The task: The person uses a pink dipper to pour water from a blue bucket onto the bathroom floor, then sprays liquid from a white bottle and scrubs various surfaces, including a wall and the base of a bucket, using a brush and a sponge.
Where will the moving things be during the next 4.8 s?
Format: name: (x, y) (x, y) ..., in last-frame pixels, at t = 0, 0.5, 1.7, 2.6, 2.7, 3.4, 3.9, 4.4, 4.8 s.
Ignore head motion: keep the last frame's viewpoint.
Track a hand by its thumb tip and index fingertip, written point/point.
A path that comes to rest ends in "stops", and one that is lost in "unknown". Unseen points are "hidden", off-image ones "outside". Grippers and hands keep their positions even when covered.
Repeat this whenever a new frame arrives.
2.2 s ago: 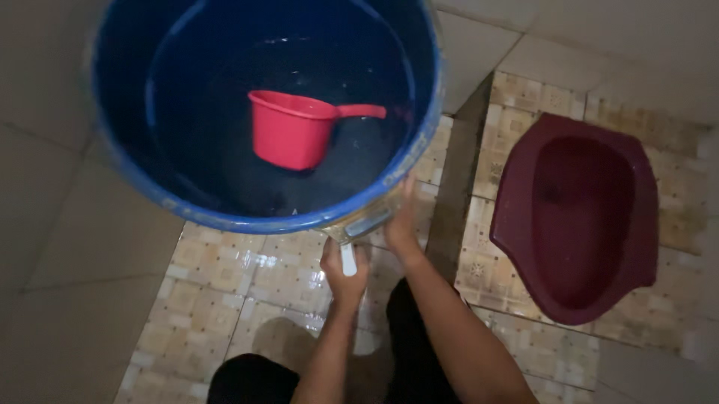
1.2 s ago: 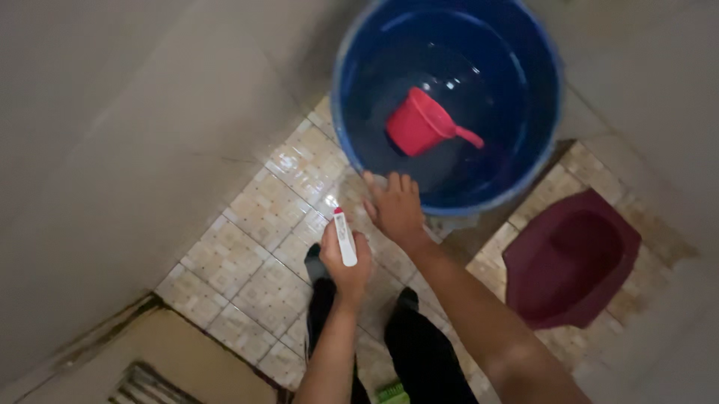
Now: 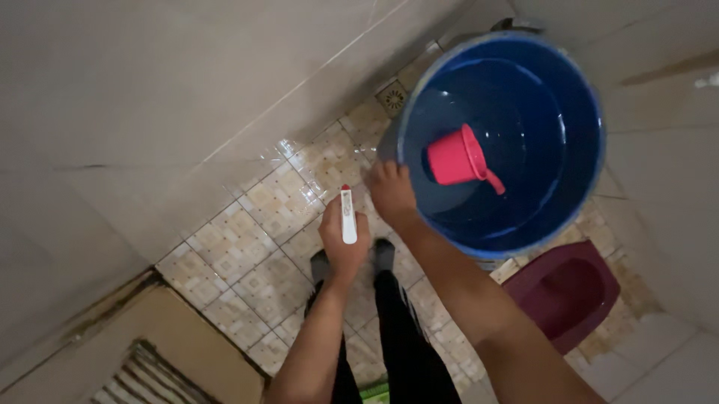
spray bottle with white head and red nozzle: (348, 218) (355, 221) (354, 206) (369, 197) (371, 196) (367, 197) (380, 216) (426, 251) (448, 264)
gray scrub brush: (376, 175) (380, 176) (382, 157) (395, 133) (402, 122) (403, 128) (431, 209) (508, 248) (501, 257)
left hand: (354, 213)/(347, 193) (362, 215)/(357, 199) (361, 201)/(350, 180) (377, 192)/(368, 175) (381, 192)/(372, 175) (376, 192)/(367, 174) (389, 213)/(383, 191) (435, 248)/(436, 225) (453, 265)/(460, 248)
right hand: (372, 188)/(369, 177) (377, 191)/(367, 171) (375, 173)/(377, 146) (386, 145)/(393, 112) (390, 134)/(400, 102) (395, 143)/(407, 108) (419, 219)/(432, 191) (482, 245)/(513, 230) (489, 253)/(516, 249)

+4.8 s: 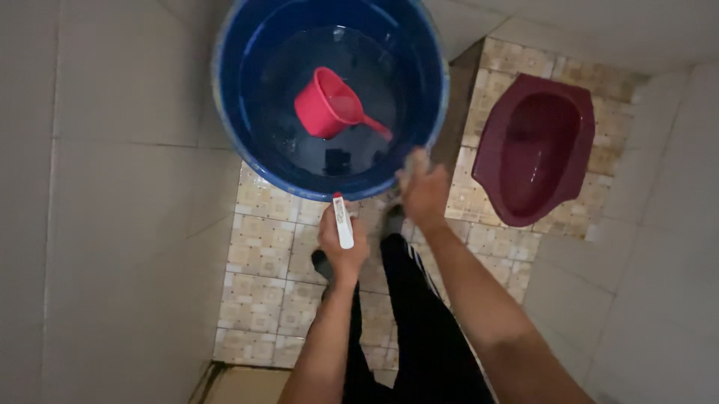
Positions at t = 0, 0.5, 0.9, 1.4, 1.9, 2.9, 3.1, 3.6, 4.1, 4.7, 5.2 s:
spray bottle with white head and red nozzle: (344, 223) (363, 252) (363, 305) outside hidden hidden hidden hidden hidden hidden hidden
gray scrub brush: (412, 169) (432, 219) (442, 232) (340, 309) outside hidden hidden hidden outside outside hidden
left hand: (350, 219)/(343, 202) (372, 245)/(366, 225) (378, 291)/(381, 268) outside unknown
right hand: (400, 175)/(420, 153) (440, 206)/(444, 194) (454, 228)/(448, 195) (351, 322)/(345, 215) unknown

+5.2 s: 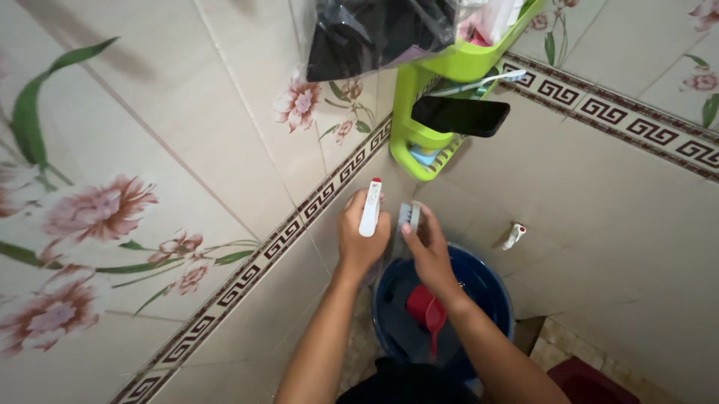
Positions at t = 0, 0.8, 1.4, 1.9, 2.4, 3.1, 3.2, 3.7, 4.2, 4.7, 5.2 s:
spray bottle with white head and red nozzle: (370, 212) (346, 230) (360, 221) (367, 213) (378, 211) (387, 203) (388, 201) stops
gray scrub brush: (409, 223) (374, 181) (381, 193) (386, 186) (388, 184) (388, 180) (389, 182) (391, 189) (394, 195) hidden hidden
left hand: (379, 211)/(378, 196) (356, 230)/(352, 211) (370, 220)/(367, 204) (375, 211)/(373, 195) (387, 210)/(384, 196) (396, 203)/(394, 188) (396, 201)/(395, 186) stops
right hand: (406, 225)/(413, 203) (379, 182)/(389, 171) (377, 192)/(383, 182) (382, 188)/(397, 178) (383, 190)/(397, 179) (396, 183)/(398, 183) (408, 174)/(409, 170) (405, 180)/(406, 177) (392, 201)/(397, 191) (427, 172)/(423, 166) (427, 168)/(427, 163)

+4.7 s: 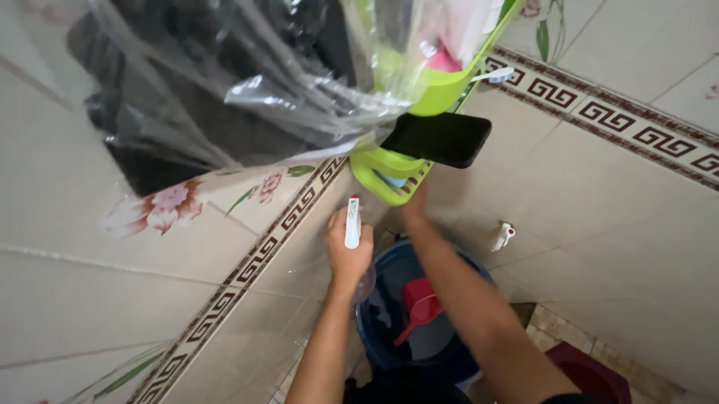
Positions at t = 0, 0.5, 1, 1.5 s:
left hand: (363, 225)/(359, 208) (367, 220)/(363, 204) (368, 220)/(364, 203) (356, 236)/(351, 221)
right hand: (404, 174)/(399, 167) (405, 168)/(405, 161) (412, 171)/(405, 168) (351, 227)/(361, 205)

